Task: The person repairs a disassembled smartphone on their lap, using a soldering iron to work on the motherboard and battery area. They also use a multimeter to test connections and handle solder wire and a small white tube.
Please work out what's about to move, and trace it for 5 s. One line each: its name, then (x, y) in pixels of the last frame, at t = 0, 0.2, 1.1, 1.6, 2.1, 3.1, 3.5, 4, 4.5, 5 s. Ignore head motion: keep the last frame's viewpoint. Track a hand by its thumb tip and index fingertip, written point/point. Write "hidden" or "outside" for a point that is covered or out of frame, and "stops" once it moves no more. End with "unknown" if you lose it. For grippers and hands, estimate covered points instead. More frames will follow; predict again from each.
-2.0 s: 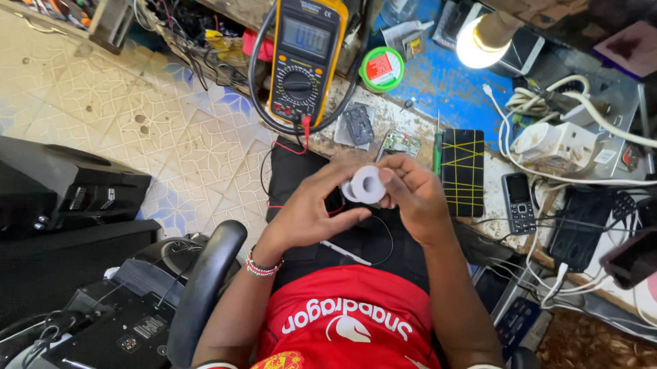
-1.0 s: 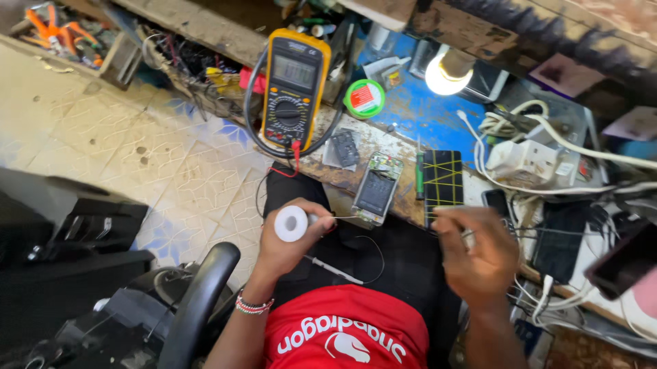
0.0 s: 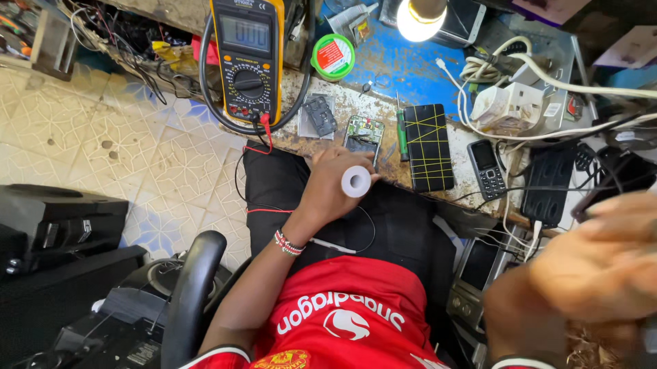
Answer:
white solder wire spool: (355, 181) (346, 166) (335, 153) (337, 158) (337, 155) stops
soldering iron: hidden (508, 246) (397, 135) (391, 112) (390, 108) (447, 189) (439, 187) (436, 185) (429, 185) (429, 187)
left hand: (377, 178)/(370, 176) (366, 158)/(360, 157) (357, 147)/(351, 145) (355, 151)/(349, 150) (354, 147)/(349, 146) (362, 147)/(358, 146) stops
right hand: (611, 283)/(627, 249) (529, 262)/(527, 240) (380, 151)/(376, 142) (363, 140)/(377, 126) (364, 136)/(376, 116) (457, 193)/(453, 182) (443, 192)/(446, 183) (444, 190)/(445, 182) (441, 191)/(437, 182) (443, 193)/(437, 183)

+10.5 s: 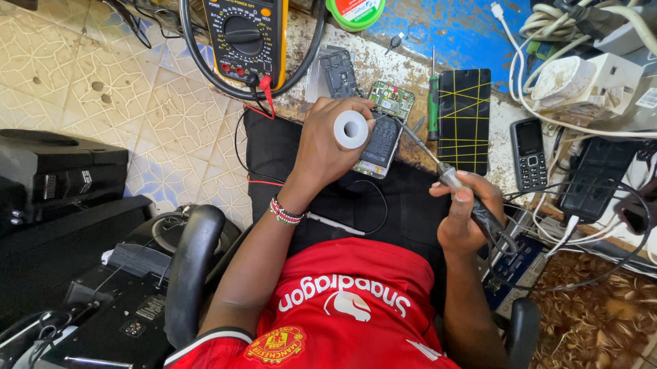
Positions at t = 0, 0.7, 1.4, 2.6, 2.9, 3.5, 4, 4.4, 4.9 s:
left hand: (372, 122)/(372, 120) (370, 125)/(371, 120) (365, 126)/(366, 119) (362, 128)/(362, 116) stops
right hand: (466, 192)/(459, 176) (470, 193)/(462, 177) (460, 187)/(453, 170) (455, 181)/(448, 164) stops

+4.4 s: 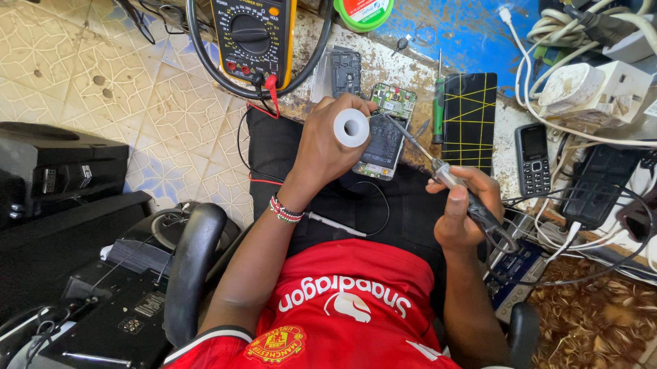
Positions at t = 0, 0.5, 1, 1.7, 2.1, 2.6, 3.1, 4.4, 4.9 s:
soldering iron: (447, 175) (446, 175) (445, 175) (445, 175) (445, 175) (445, 175) (446, 176) outside hidden
right hand: (461, 188)/(453, 170) (457, 184)/(450, 168) (458, 184)/(450, 168) (457, 184)/(449, 168) (457, 184)/(449, 169) (457, 183)/(448, 167) (459, 187)/(452, 171) outside unknown

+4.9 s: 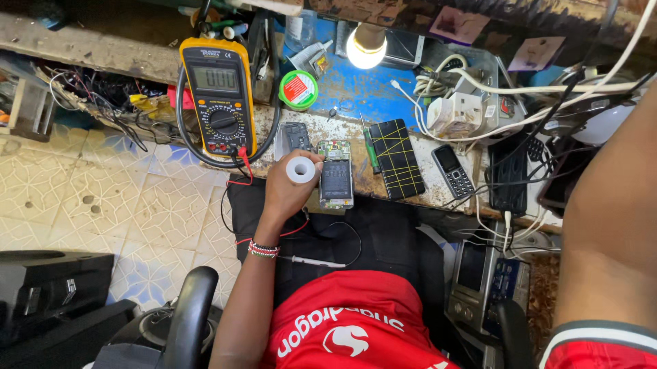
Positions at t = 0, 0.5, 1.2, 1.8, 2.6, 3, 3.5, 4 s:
white solder wire spool: (300, 170) (292, 172) (350, 115) stops
thin black wire: hidden hidden hidden hidden (351, 253) (320, 264) (330, 251) (342, 237)
left hand: (321, 166)/(320, 162) (315, 167)/(311, 168) (371, 126)/(347, 109) (285, 231)/(289, 223) (318, 219)/(328, 215) (320, 228)/(335, 241) (338, 238)/(340, 232) (343, 246)/(354, 241)

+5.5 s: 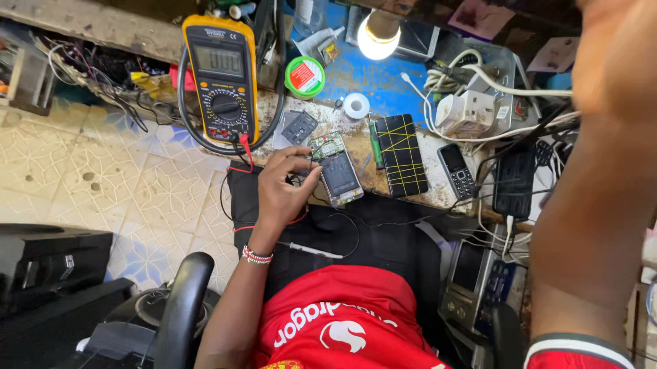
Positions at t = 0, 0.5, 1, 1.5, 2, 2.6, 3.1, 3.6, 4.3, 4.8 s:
soldering iron: hidden hidden (502, 208) (405, 193) (405, 188) (387, 185) (380, 184) (377, 185) (372, 186) (371, 186)
left hand: (318, 169)/(315, 167) (314, 156)/(307, 156) (308, 161)/(299, 162) (313, 162)/(304, 166) (319, 165)/(313, 166) stops

